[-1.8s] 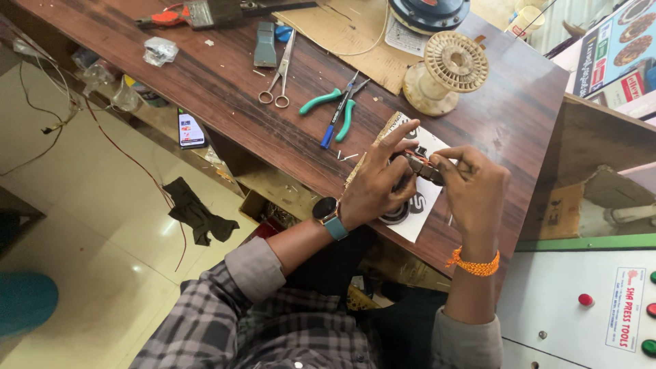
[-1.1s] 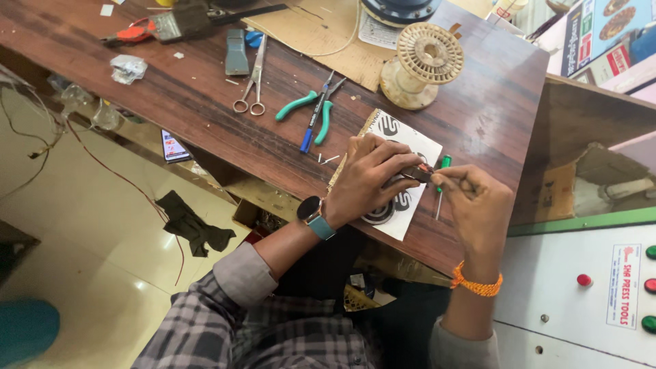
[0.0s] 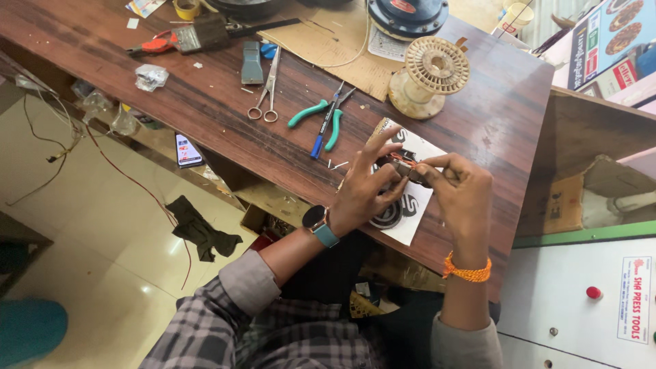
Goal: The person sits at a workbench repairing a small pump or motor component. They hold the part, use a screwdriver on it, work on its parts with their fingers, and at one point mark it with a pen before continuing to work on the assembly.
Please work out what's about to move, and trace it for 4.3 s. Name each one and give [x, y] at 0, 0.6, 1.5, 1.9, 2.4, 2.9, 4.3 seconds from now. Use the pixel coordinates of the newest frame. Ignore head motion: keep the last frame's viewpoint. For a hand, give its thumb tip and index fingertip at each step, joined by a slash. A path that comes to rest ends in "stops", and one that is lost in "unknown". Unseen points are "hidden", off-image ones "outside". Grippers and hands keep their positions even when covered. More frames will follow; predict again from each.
copper-wound motor stator on shaft: [407, 168] [415, 175] [413, 176] [414, 177] [413, 178] [407, 174] [414, 182]
left hand: [407, 182]/[393, 180] [412, 188]/[410, 159] [411, 190]/[429, 152] [410, 190]/[427, 171] [405, 196]/[424, 171] [400, 198]/[392, 188] [417, 199]/[419, 152]
right hand: [421, 166]/[424, 163] [421, 153]/[425, 152] [430, 193]/[432, 189] [433, 190]/[437, 186] [418, 202]/[417, 195] [405, 221]/[409, 216] [444, 202]/[445, 195]

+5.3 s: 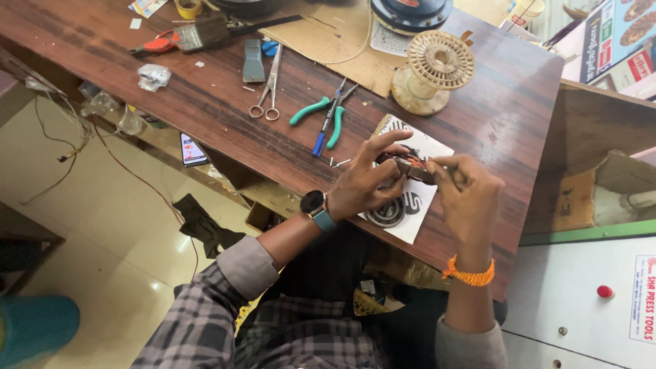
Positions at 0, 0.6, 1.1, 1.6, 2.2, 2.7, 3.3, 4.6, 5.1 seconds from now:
copper-wound motor stator on shaft: [409, 169] [422, 176] [420, 174] [417, 174] [407, 162] [407, 162] [407, 162] [418, 164] [421, 163]
marker pen with blue end: [330, 116] [330, 116] [330, 116] [330, 116] [335, 110] [328, 133] [421, 267] [475, 212] [472, 212]
blue pen cap: [319, 145] [319, 145] [319, 145] [319, 145] [324, 138] [304, 150] hidden [391, 174] [394, 172]
left hand: [405, 180]/[393, 177] [419, 190]/[413, 167] [417, 188]/[419, 161] [416, 187]/[417, 161] [335, 140]/[322, 124] [314, 148]/[306, 142] [389, 279]/[379, 268] [418, 179]/[419, 159] [422, 177]/[422, 156]
right hand: [431, 163]/[439, 159] [452, 174]/[454, 169] [438, 189]/[442, 186] [403, 207]/[404, 204] [449, 248]/[446, 244] [378, 246]/[375, 242] [394, 244]/[388, 240] [433, 184]/[444, 180] [433, 187]/[445, 179]

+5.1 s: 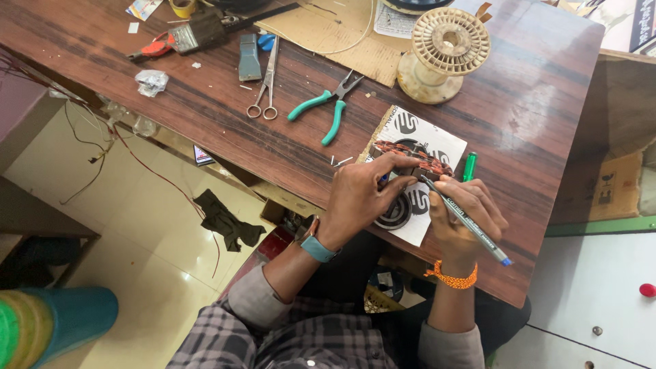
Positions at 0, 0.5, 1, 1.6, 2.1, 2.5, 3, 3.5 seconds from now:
marker pen with blue end: [467, 221] [467, 221] [472, 270] [451, 265] [438, 259] [443, 244] [433, 256] [320, 153]
blue pen cap: [382, 180] [384, 178] [386, 219] [385, 234] [383, 236] [387, 232] [383, 241] hidden
left hand: [417, 181]/[417, 159] [417, 179]/[416, 158] [398, 216]/[422, 166] [395, 238]/[429, 191] [393, 247]/[426, 199] [401, 244]/[419, 189] [392, 249]/[423, 184] [325, 153]/[326, 131]
right hand: [430, 191]/[443, 182] [428, 188]/[440, 184] [441, 260]/[443, 233] [416, 247]/[423, 237] [398, 243]/[409, 237] [415, 230]/[416, 228] [394, 238]/[397, 226] [443, 226]/[432, 221]

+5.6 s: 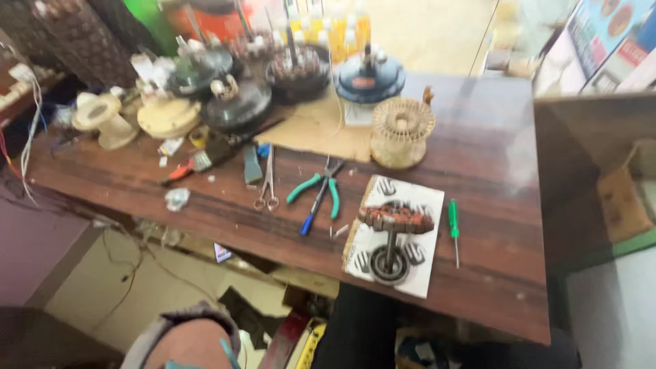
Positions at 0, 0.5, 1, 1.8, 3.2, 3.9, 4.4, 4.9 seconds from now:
copper-wound motor stator on shaft: [395, 222] [395, 222] [395, 222] [410, 221] [406, 219] [410, 220] [419, 222] [416, 222]
right hand: [564, 277]/[563, 264] [532, 274]/[531, 254] [410, 240]/[411, 233] [435, 250]/[427, 254] [441, 232]/[435, 229] [420, 188]/[423, 184] [467, 239]/[465, 232] [431, 252]/[433, 247]

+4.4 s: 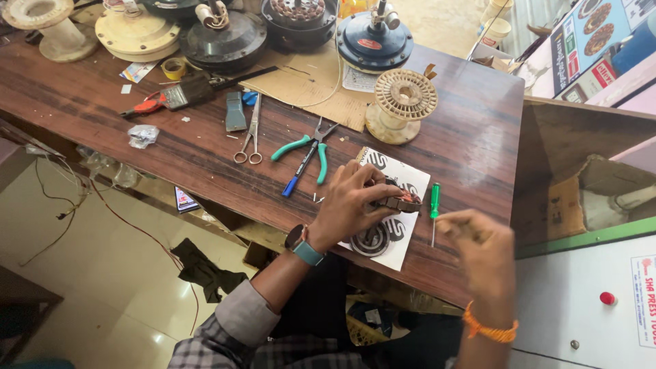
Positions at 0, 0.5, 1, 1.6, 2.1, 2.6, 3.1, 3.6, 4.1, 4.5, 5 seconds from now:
left hand: [394, 213]/[399, 192] [393, 214]/[396, 187] [393, 215]/[396, 188] [386, 229]/[390, 220] [388, 210]/[377, 208] [408, 217]/[406, 191] [403, 216]/[400, 189] [382, 228]/[393, 220] [386, 211]/[376, 209] [397, 211]/[391, 197] [398, 218]/[404, 194]
right hand: [440, 223]/[439, 217] [403, 231]/[406, 227] [405, 232]/[407, 227] [393, 245]/[391, 237] [401, 188]/[404, 185] [428, 194]/[430, 191] [414, 211]/[416, 207] [386, 232]/[390, 233] [408, 193]/[412, 188] [410, 174]/[412, 171] [421, 229]/[422, 220]

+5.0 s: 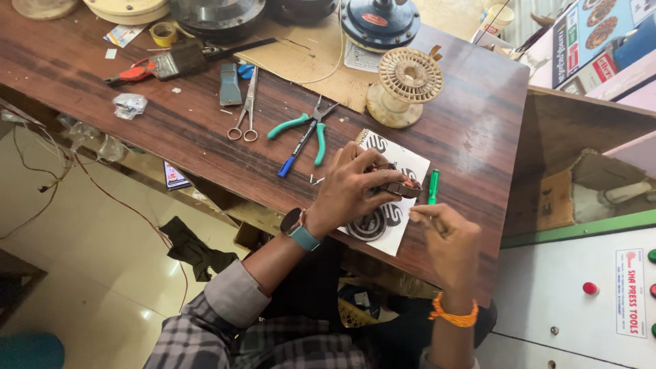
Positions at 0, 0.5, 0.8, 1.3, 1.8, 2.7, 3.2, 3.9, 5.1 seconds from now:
copper-wound motor stator on shaft: [398, 186] [391, 179] [385, 177] [402, 183] [401, 188] [396, 184] stops
left hand: [394, 202]/[402, 178] [381, 213]/[386, 204] [382, 196]/[370, 192] [405, 202]/[396, 174] [406, 202]/[402, 176] [402, 199]/[398, 173] [380, 212]/[388, 205] [387, 193]/[376, 194] [383, 212]/[390, 205]
right hand: [417, 214]/[418, 205] [385, 228]/[386, 220] [405, 187]/[409, 182] [408, 155]/[412, 152] [419, 205]/[420, 199] [413, 200]/[412, 194] [383, 220]/[385, 215] [401, 167]/[403, 164] [383, 226]/[384, 222]

